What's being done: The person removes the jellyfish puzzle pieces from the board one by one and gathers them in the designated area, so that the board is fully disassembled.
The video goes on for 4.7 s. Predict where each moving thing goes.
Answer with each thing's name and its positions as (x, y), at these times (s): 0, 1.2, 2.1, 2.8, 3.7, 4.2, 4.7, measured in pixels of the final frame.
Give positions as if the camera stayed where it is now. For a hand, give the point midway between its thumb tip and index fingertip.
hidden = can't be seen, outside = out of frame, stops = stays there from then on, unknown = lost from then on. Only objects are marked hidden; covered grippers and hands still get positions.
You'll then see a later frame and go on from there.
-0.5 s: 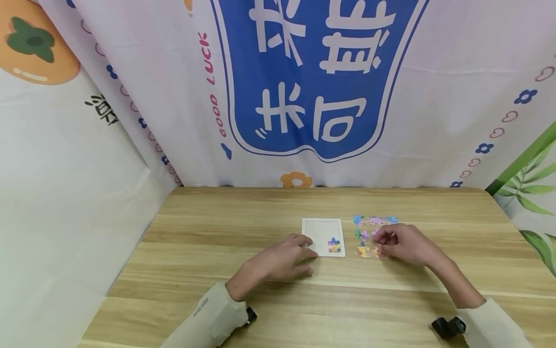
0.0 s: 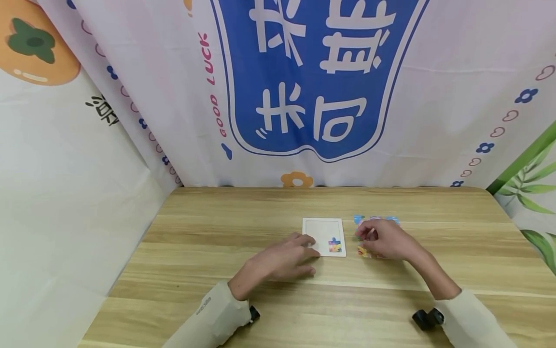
colorful jigsaw corner piece: (334, 246) (336, 246) (335, 245) (349, 245) (367, 251) (375, 252) (391, 252)
right hand: (350, 242) (329, 245) (330, 240) (342, 239) (359, 243) (367, 246) (382, 246)

